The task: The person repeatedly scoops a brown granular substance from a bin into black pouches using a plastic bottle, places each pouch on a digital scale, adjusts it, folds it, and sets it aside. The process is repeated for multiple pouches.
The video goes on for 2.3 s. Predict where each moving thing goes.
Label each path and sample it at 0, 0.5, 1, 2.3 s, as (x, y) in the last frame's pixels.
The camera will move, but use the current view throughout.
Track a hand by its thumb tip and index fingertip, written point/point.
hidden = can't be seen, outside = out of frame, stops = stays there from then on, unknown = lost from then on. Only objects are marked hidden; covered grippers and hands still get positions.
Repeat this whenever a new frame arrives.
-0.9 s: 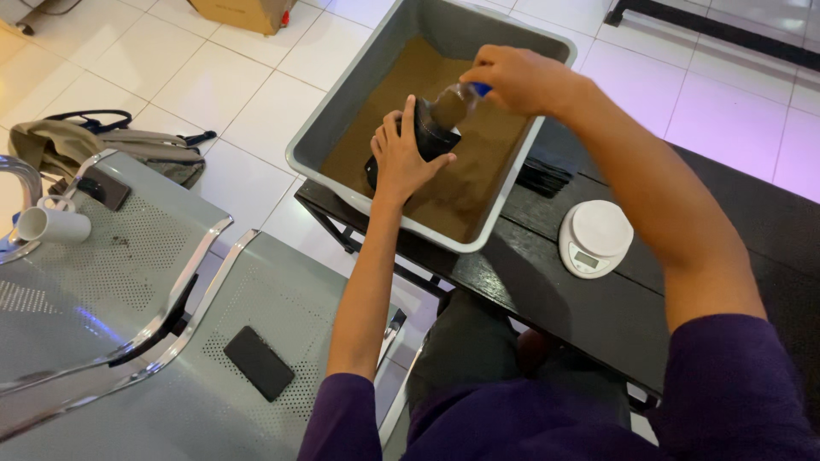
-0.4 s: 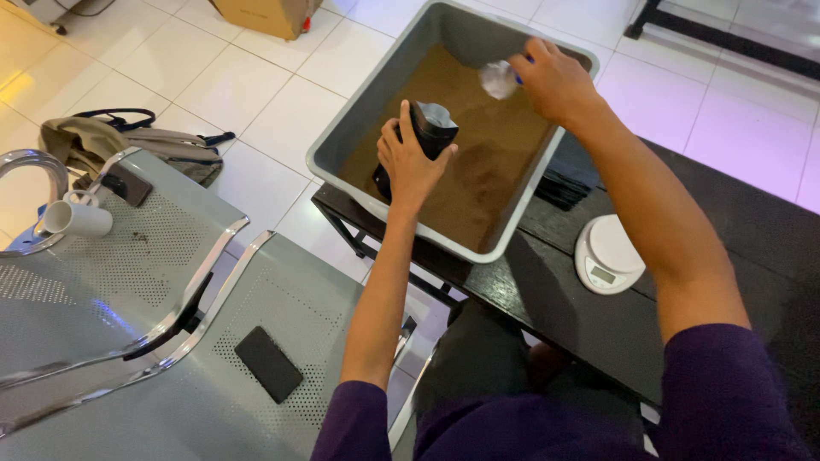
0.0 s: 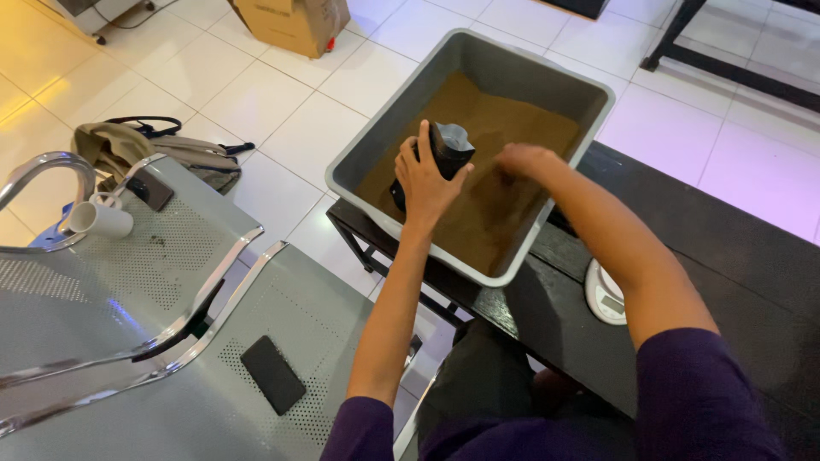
clear plastic bottle scoop with blue cap: (497, 179) (486, 209) (524, 130) (464, 222)
left hand: (471, 171)/(423, 122) (469, 171)/(424, 123) (479, 188)/(449, 131) (465, 161)/(412, 118)
right hand: (507, 177)/(505, 174) (500, 215)/(491, 202) (547, 143)/(533, 119) (473, 232)/(461, 219)

